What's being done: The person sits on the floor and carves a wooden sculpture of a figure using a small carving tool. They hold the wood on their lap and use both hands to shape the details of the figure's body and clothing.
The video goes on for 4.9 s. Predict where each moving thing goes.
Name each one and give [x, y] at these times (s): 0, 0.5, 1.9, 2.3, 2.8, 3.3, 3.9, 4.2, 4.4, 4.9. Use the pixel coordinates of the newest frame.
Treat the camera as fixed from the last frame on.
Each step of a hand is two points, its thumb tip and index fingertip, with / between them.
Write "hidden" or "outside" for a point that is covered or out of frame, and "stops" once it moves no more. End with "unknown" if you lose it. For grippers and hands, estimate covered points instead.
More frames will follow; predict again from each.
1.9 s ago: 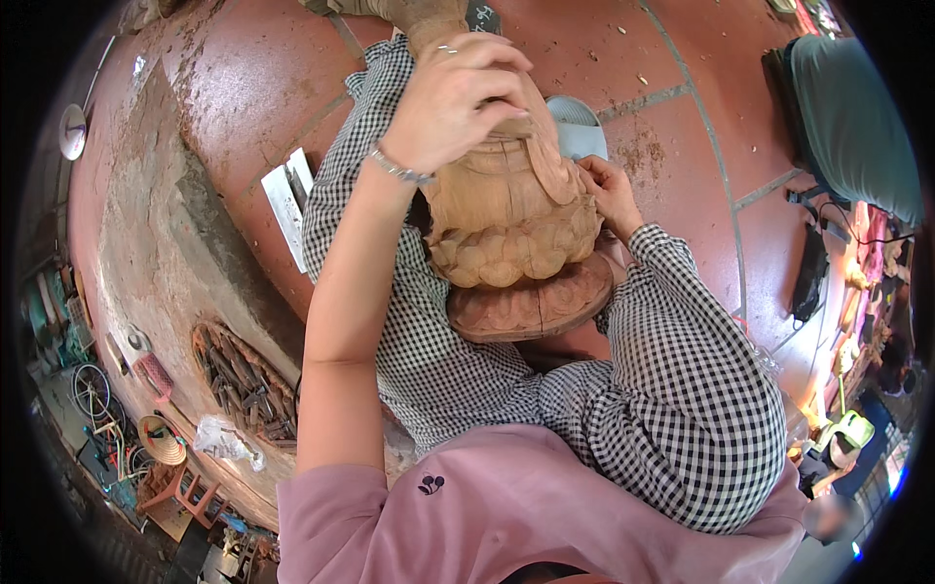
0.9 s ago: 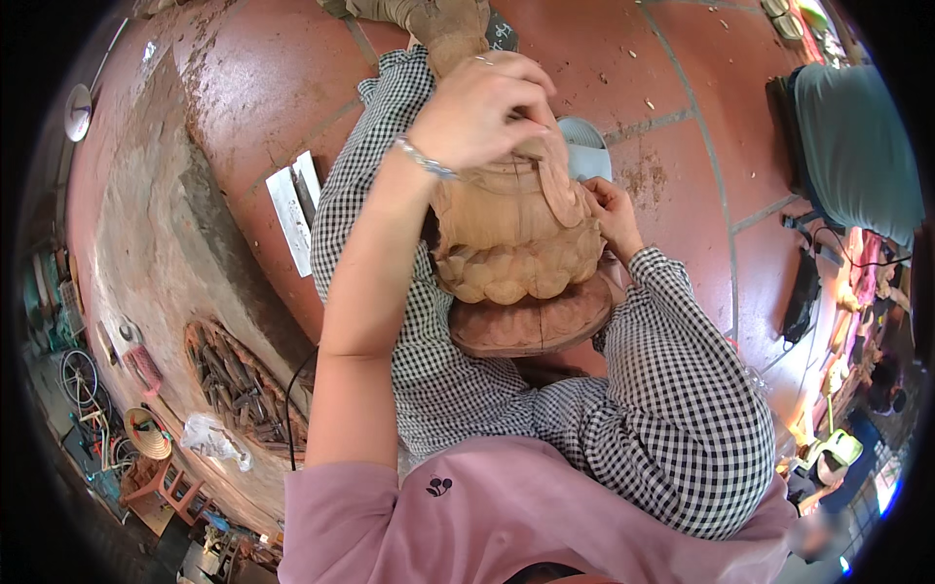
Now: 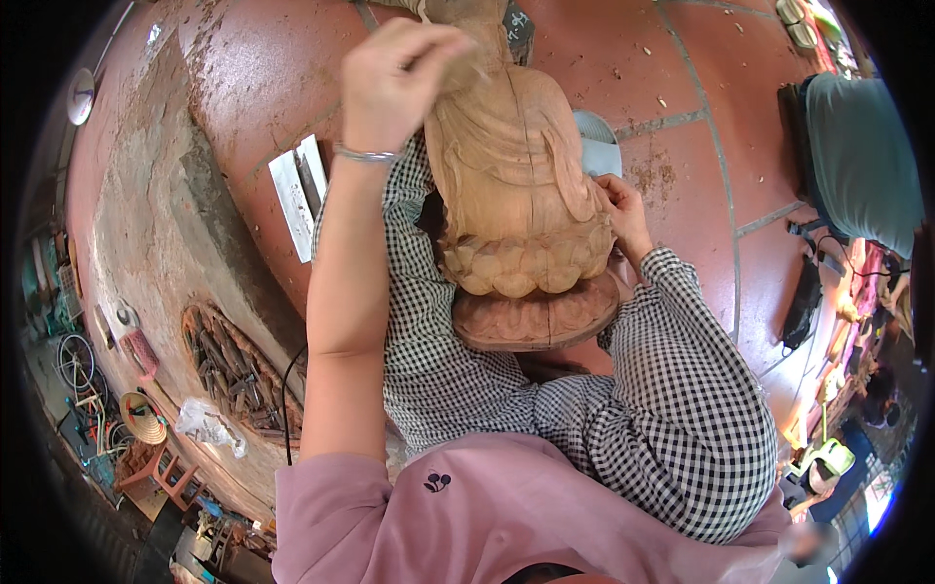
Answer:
small piece of brown sandpaper: [462, 70] [411, 49] [542, 119] [523, 112] [507, 98] [535, 118] [533, 124] [524, 118] [476, 89] [485, 89]
left hand: [459, 47]/[463, 37] [417, 37]/[424, 22] [449, 29]/[442, 24] [446, 29]/[442, 27] [445, 32]/[447, 31] [447, 29]/[452, 27] [446, 34]/[451, 30] [444, 33]/[449, 28] [436, 32]/[442, 26] [434, 35]/[439, 29]
right hand: [588, 184]/[583, 187] [591, 185]/[585, 188] [549, 133]/[551, 120] [539, 127]/[532, 114] [525, 118]/[517, 108] [550, 133]/[547, 123] [546, 138]/[544, 127] [533, 137]/[532, 123] [498, 111]/[498, 99] [495, 105]/[502, 99]

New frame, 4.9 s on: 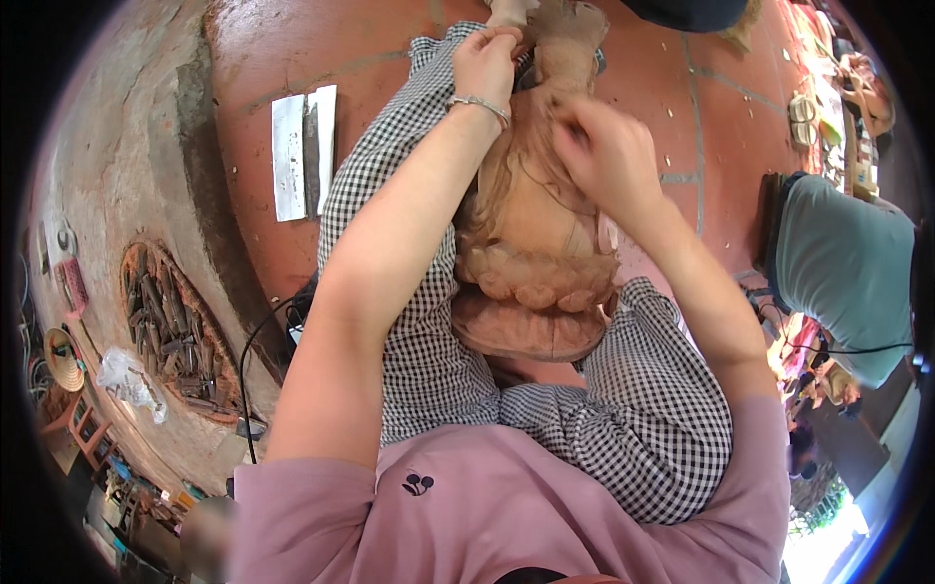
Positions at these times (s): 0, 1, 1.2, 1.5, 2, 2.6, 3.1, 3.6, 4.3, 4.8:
carved wooden statue: [541, 204] [542, 203] [542, 203] [532, 202] [516, 191] [509, 195] [510, 195] [527, 200] [537, 193] [539, 196]
small piece of brown sandpaper: [555, 108] [616, 167] [594, 168] [575, 166] [542, 151] [523, 136] [556, 158] [522, 135] stops
left hand: [509, 34]/[515, 30] [514, 32]/[520, 29] [514, 34]/[517, 31] [499, 37]/[503, 34] [487, 34]/[493, 33] [478, 24]/[492, 32] [482, 29]/[495, 35] [490, 33]/[503, 38] [501, 36]/[517, 41] [514, 34]/[530, 39]
right hand: [559, 126]/[566, 123] [623, 189]/[623, 176] [602, 191]/[602, 180] [568, 187]/[576, 173] [538, 173]/[547, 162] [524, 163]/[530, 146] [547, 190]/[557, 168] [528, 184]/[533, 158] [547, 182]/[536, 142] [553, 180]/[537, 141]

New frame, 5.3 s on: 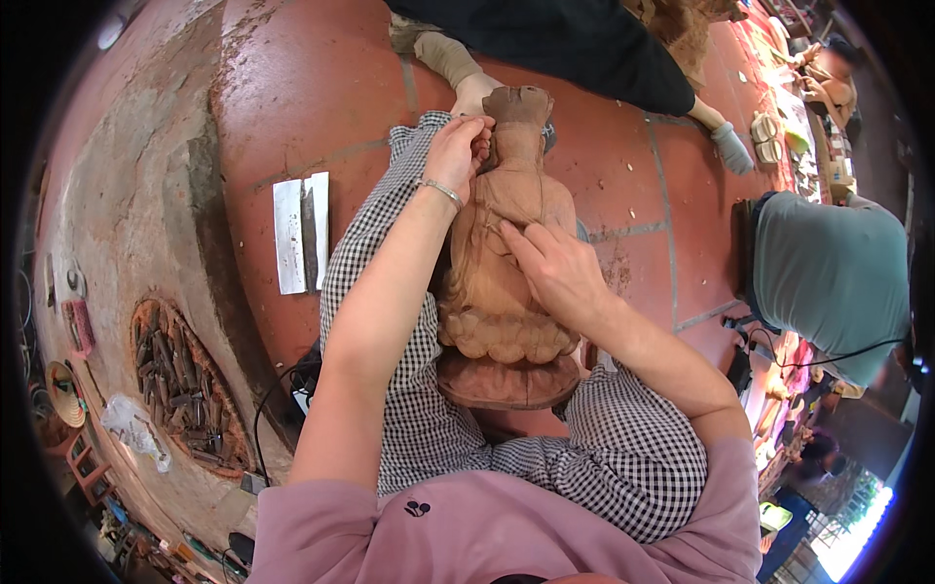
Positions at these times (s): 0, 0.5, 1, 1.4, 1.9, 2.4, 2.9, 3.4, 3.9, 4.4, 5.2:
small piece of brown sandpaper: [500, 225] [527, 251] [524, 251] [525, 253] [496, 233] [531, 252] [543, 239] [517, 234] [528, 243] [519, 233] [496, 219]
right hand: [519, 253]/[502, 222] [554, 282]/[535, 254] [545, 281]/[528, 253] [553, 274]/[535, 252] [529, 264]/[510, 241] [551, 268]/[545, 254] [550, 253]/[552, 243] [539, 249]/[534, 240] [542, 261]/[536, 251] [531, 248]/[532, 239] [514, 232]/[516, 226]

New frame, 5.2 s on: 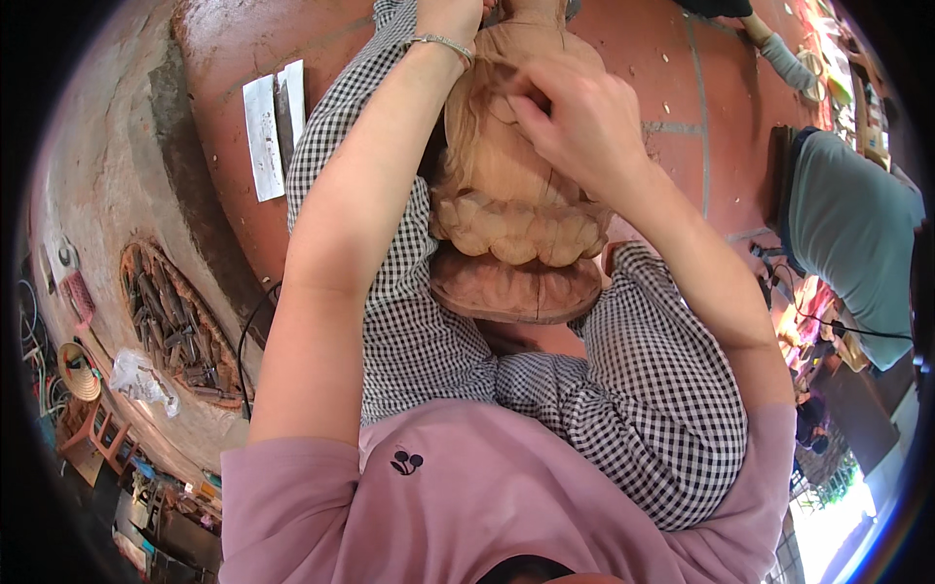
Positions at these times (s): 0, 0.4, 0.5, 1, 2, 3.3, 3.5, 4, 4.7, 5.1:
small piece of brown sandpaper: [504, 85] [520, 103] [510, 91] [647, 105] [617, 105] [607, 103] [615, 114] [618, 107] [611, 111] [622, 127]
left hand: outside outside outside outside [609, 108]/[607, 85] [604, 95]/[613, 76] [606, 101]/[603, 90] [607, 102]/[607, 74] [624, 115]/[608, 80] [618, 109]/[612, 97]
right hand: [528, 101]/[531, 94] [542, 115]/[545, 111] [541, 111]/[542, 107] [659, 108]/[658, 93] [633, 114]/[620, 100] [624, 121]/[630, 95] [629, 113]/[631, 95] [628, 122]/[623, 101] [622, 127]/[629, 116] [636, 126]/[632, 109]

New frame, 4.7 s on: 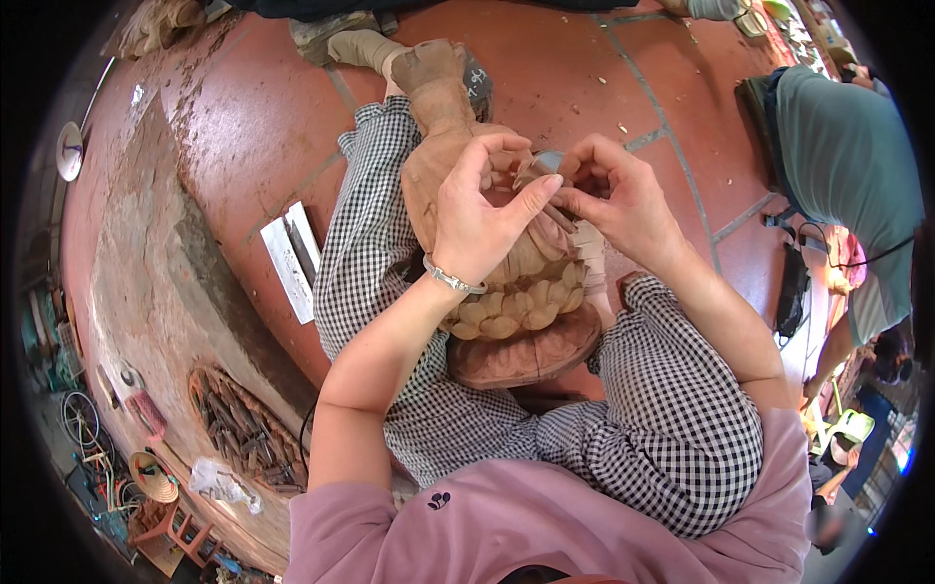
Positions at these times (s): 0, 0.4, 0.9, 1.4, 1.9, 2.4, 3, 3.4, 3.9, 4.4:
small piece of brown sandpaper: [541, 178] [553, 189] [556, 189] [549, 179] [552, 182] [556, 167] [533, 187] [507, 226] [472, 223] [518, 227]
left hand: [550, 179]/[528, 150] [541, 176]/[535, 166] [540, 181]/[536, 170] [546, 185]/[538, 169] [548, 190]/[539, 170] [536, 174]/[529, 158] [481, 124]/[463, 101] [448, 89]/[419, 64] stops
right hand: [555, 188]/[561, 173] [563, 183]/[557, 168] [567, 184]/[559, 173] [567, 186]/[562, 177] [568, 185]/[564, 176] [574, 178]/[563, 162] [548, 188]/[544, 182] [535, 237]/[516, 226] [507, 226]/[484, 218] [548, 233]/[525, 222]

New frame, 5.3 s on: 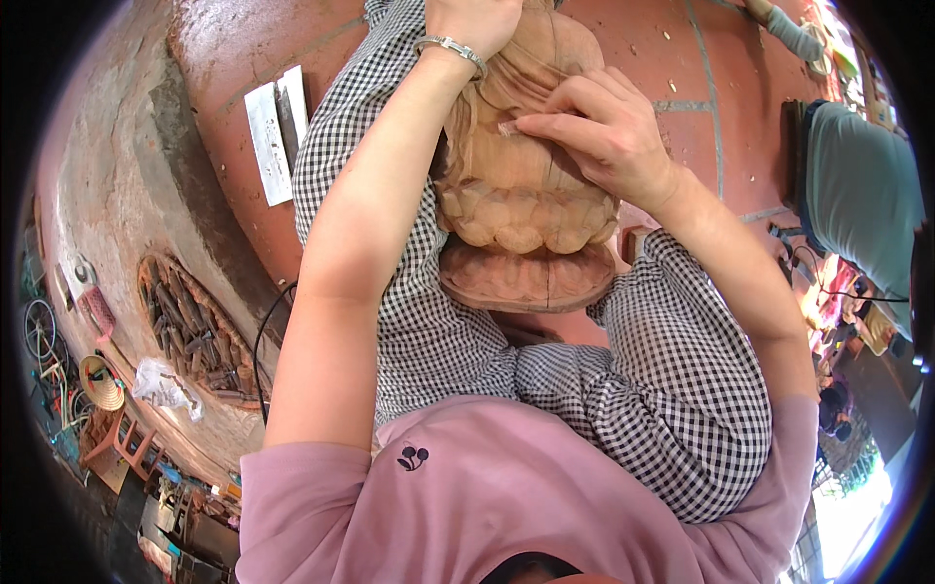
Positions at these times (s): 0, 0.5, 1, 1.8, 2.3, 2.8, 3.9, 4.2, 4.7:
small piece of brown sandpaper: [511, 127] [535, 125] [540, 109] [531, 99] [490, 68] [491, 58] [571, 79] [570, 81] [537, 58]
right hand: [551, 139]/[533, 120] [565, 134]/[550, 119] [567, 128]/[551, 109] [556, 124]/[538, 103] [529, 86]/[507, 65] [540, 88]/[510, 62] [600, 104]/[580, 86] [596, 103]/[580, 80] [577, 82]/[549, 59]

